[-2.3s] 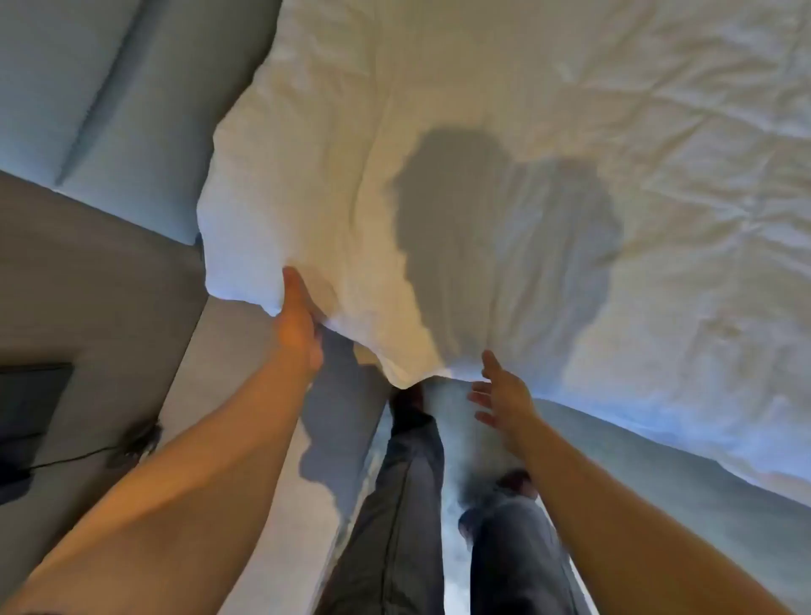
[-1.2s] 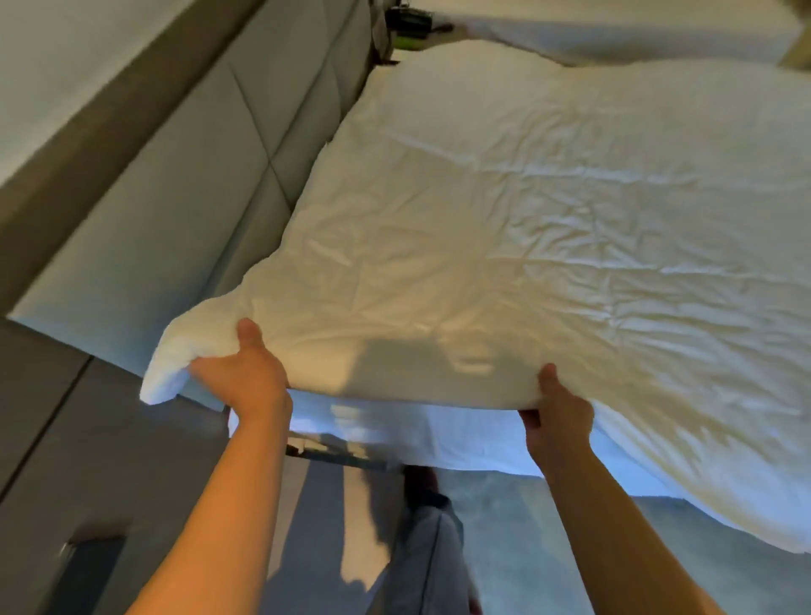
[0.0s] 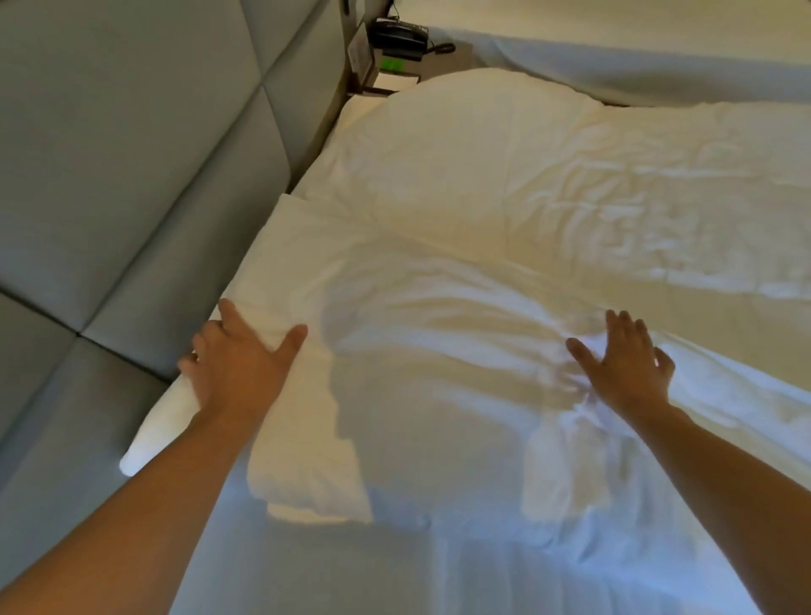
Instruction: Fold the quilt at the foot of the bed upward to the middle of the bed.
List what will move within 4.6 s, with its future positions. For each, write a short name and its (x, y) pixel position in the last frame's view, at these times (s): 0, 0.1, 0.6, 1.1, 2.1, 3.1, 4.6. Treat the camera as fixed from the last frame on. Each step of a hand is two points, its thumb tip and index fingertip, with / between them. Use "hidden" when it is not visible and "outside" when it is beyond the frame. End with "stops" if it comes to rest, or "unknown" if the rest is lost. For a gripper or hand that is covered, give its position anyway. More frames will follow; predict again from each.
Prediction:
white quilt: (507, 304) (501, 306) (479, 316) (488, 308) (787, 364) outside outside
left hand: (300, 328)/(220, 307) (301, 325)/(220, 312) (259, 321)/(221, 345) (236, 320)/(192, 311) (730, 438)/(680, 397) outside outside
right hand: (569, 339)/(609, 316) (584, 336)/(633, 326) (597, 228)/(622, 261) (575, 324)/(591, 306) outside outside outside

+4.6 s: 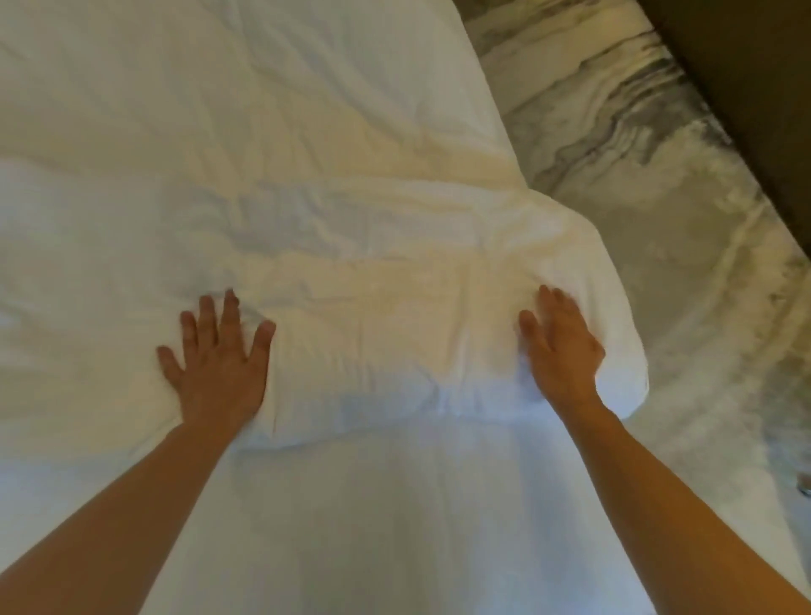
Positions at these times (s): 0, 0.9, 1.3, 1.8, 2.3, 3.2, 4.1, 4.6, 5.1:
white quilt: (279, 216) (367, 207) (325, 215) (386, 212) (396, 192) (441, 184) (404, 180) (405, 143) (416, 63)
left hand: (261, 325)/(227, 293) (391, 359)/(365, 310) (396, 368)/(371, 328) (454, 198)/(397, 206) (468, 181)/(429, 161) (514, 203)/(466, 216) (493, 151)/(453, 160) (468, 119)/(436, 151) (469, 119)/(439, 149)
right hand: (526, 313)/(547, 292) (780, 274)/(754, 305) (670, 319)/(676, 341) (590, 205)/(561, 235) (562, 172)/(539, 191) (537, 141)/(507, 176) (541, 115)/(521, 140) (458, 16)/(439, 72) outside

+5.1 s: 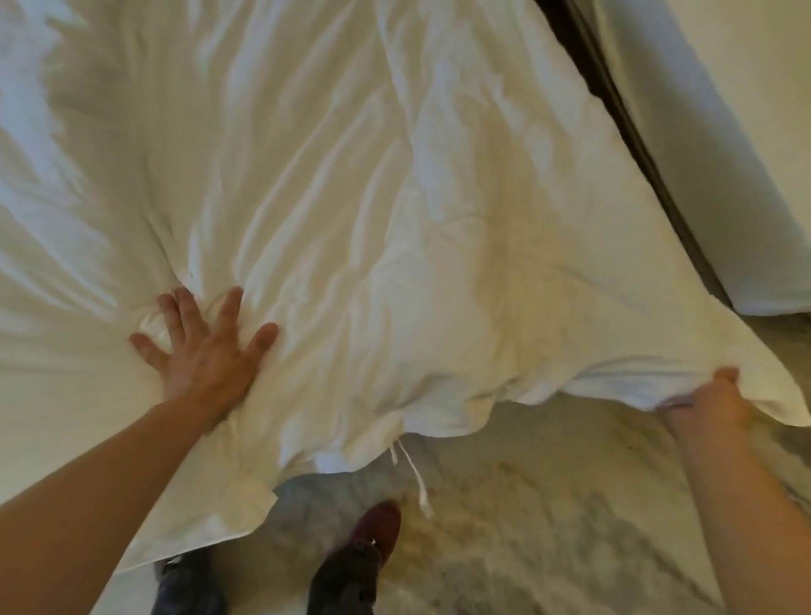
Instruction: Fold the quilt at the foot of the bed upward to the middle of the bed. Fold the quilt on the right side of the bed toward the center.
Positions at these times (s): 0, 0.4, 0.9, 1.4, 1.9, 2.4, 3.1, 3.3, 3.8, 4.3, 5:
white quilt: (329, 228) (346, 236) (337, 202) (147, 210) (165, 242) (145, 256) (167, 260) (164, 260) (175, 285) (142, 315) (138, 287)
left hand: (272, 323)/(233, 292) (409, 331)/(380, 288) (412, 347)/(394, 316) (288, 282)/(278, 303) (276, 311)/(267, 312) (232, 334)/(206, 348) (227, 329)/(179, 333) (171, 375)/(110, 358) outside outside/(94, 465) (61, 517)/(144, 527)
right hand: (670, 353)/(716, 357) (592, 327)/(574, 340) outside (431, 431)/(378, 398) (464, 351)/(432, 350) (409, 376)/(418, 377) (511, 379)/(518, 380) (527, 386)/(533, 413) (490, 380)/(458, 380) (348, 398)/(325, 399) (311, 453)/(329, 459)

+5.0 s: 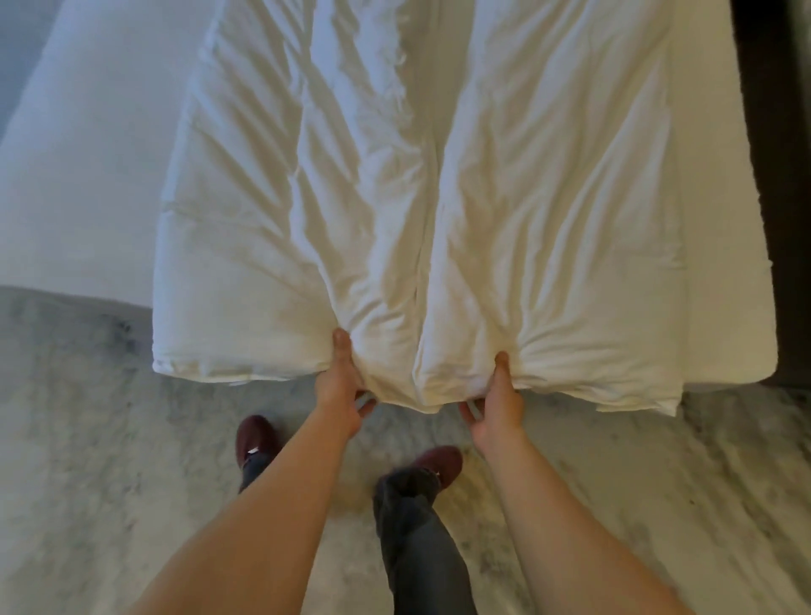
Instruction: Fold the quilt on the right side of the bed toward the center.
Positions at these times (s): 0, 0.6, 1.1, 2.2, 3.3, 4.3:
white quilt: (424, 190) (351, 149) (378, 87) (432, 123) (426, 119) (439, 42)
left hand: (345, 323)/(357, 360) (223, 261)/(251, 223) (262, 197)/(299, 175) (409, 3)/(414, 24) (461, 26)/(466, 43) outside
right hand: (493, 353)/(488, 369) (363, 268)/(435, 274) (378, 259)/(442, 270) (410, 165)/(452, 195) (410, 167)/(451, 193) (432, 87)/(457, 102)

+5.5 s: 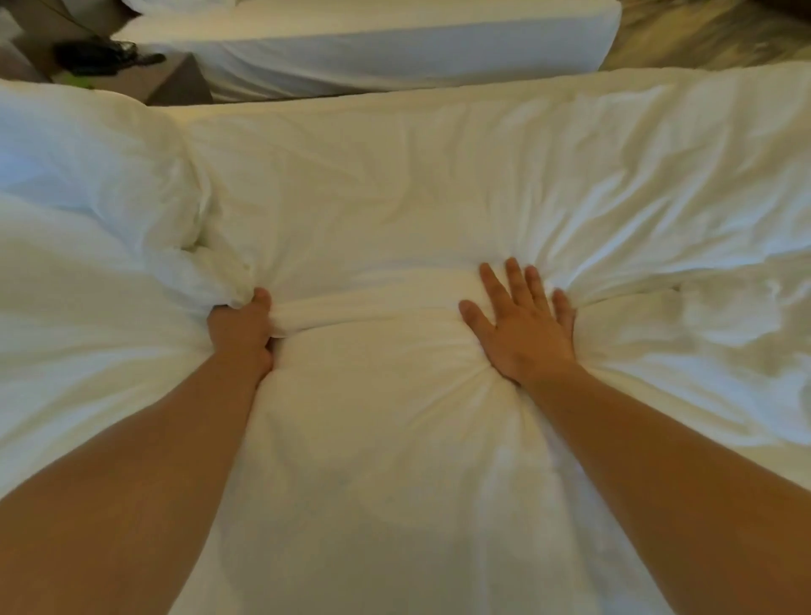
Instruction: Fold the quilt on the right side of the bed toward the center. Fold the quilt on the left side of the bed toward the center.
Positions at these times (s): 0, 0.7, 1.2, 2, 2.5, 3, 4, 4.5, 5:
white quilt: (405, 317) (269, 306) (218, 300) (154, 307) (86, 277) (28, 308) outside outside outside
left hand: (269, 291)/(249, 294) (210, 258)/(190, 268) (214, 206)/(184, 186) (60, 203)/outside outside outside outside outside outside
right hand: (471, 302)/(492, 266) (257, 290)/(293, 259) (262, 312)/(292, 281) (262, 316)/(291, 282) (264, 317)/(288, 281) (161, 256)/(231, 237) outside/(33, 265) outside/(37, 268) outside/(31, 266)

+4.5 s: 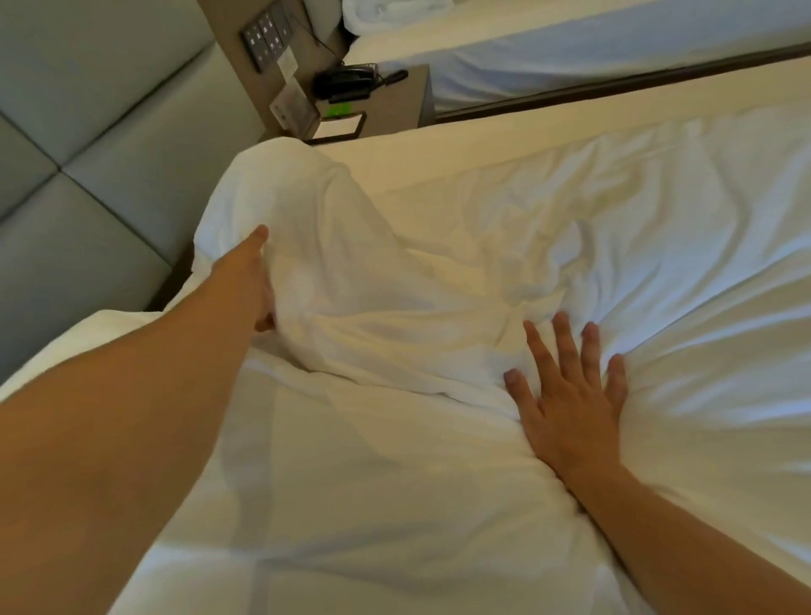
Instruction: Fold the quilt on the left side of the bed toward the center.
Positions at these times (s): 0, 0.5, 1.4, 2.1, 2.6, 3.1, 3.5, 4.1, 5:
white quilt: (444, 368) (396, 371) (371, 377) (344, 325) (338, 289) (268, 329) (283, 332) (349, 347) (334, 354)
left hand: (275, 223)/(249, 273) (136, 308)/(125, 326) (214, 306)/(134, 273) (316, 287)/(275, 269) (324, 286)/(289, 268) (312, 284)/(287, 282) (319, 289)/(285, 280) (322, 308)/(287, 289) (163, 304)/(181, 335)
right hand: (517, 370)/(536, 323) (516, 369)/(534, 321) (389, 354)/(405, 309) (326, 197)/(329, 187) (354, 162)/(372, 183) (237, 248)/(239, 221) (317, 262)/(320, 226) (361, 367)/(383, 319) (374, 369)/(393, 327)

